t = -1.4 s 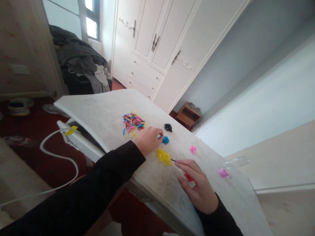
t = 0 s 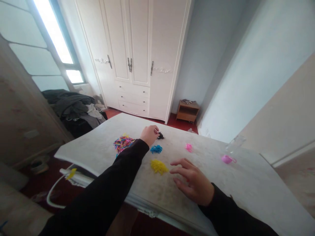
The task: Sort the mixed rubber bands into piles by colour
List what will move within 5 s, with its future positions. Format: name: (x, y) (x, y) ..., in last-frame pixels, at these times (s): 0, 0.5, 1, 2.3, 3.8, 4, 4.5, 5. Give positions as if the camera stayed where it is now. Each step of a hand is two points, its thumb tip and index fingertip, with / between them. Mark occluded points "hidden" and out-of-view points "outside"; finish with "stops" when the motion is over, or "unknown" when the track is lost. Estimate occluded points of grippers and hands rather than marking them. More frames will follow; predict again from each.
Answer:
pink rubber band: hidden hidden hidden hidden (155, 165) (157, 168) (160, 172) (166, 167)
left hand: (158, 135)/(158, 133) (130, 134)/(130, 134) (125, 146)/(126, 146) (122, 152)/(121, 152) (158, 166)/(158, 170) (157, 168)/(158, 173) (159, 175)/(162, 179) (160, 174)/(161, 175)
right hand: (176, 180)/(170, 175) (175, 183)/(169, 180) (175, 184)/(169, 182) (188, 158)/(185, 158) (177, 181)/(167, 170) (174, 189)/(162, 172) (172, 192)/(161, 177) (177, 177)/(168, 168)

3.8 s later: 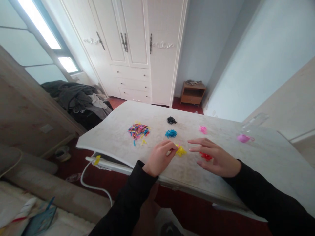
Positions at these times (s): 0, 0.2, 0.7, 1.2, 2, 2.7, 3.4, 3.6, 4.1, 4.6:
pink rubber band: (177, 148) (180, 150) (184, 154) (190, 149) (201, 132) (201, 133) hidden hidden hidden hidden
pink rubber band: hidden hidden hidden hidden hidden (184, 156) (207, 142) (206, 136) (203, 131) hidden
left hand: (177, 149)/(178, 152) (178, 151)/(179, 155) (181, 156)/(184, 159) (180, 155)/(182, 156) (178, 155)/(181, 158) (182, 158)/(184, 158) (179, 158)/(182, 157) (178, 157)/(182, 157) (178, 157)/(181, 158) (177, 157)/(181, 159)
right hand: (198, 160)/(188, 151) (196, 167)/(184, 154) (195, 170)/(183, 158) (199, 157)/(190, 150) (205, 137)/(201, 132) (196, 175)/(185, 161) (208, 138)/(211, 149) (208, 136)/(205, 140) (206, 134)/(200, 131) (206, 132)/(202, 129)

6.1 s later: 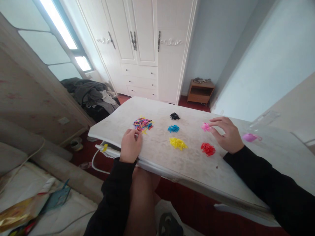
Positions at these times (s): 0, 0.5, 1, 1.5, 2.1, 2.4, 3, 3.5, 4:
blue rubber band: hidden hidden hidden hidden (137, 130) (138, 130) (188, 139) (191, 144) (192, 137)
yellow rubber band: hidden hidden hidden hidden hidden hidden (187, 139) (190, 143) (175, 140)
left hand: (140, 134)/(140, 136) (140, 137)/(140, 140) (136, 132)/(137, 129) (136, 132)/(138, 133) (136, 132)/(135, 132) (137, 130)/(134, 129) (188, 141)/(181, 140) (193, 146)/(186, 144) (175, 139)/(176, 138)
right hand: (211, 127)/(207, 127) (209, 129)/(206, 130) (209, 130)/(205, 131) (208, 130)/(205, 131) (208, 131)/(205, 132) (208, 131)/(205, 132) (203, 143)/(197, 142) (198, 157)/(191, 148) (201, 148)/(193, 142)

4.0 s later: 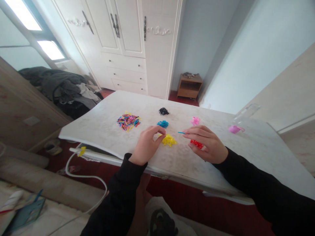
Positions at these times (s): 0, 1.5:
left hand: (163, 135)/(165, 135) (150, 121)/(152, 121)

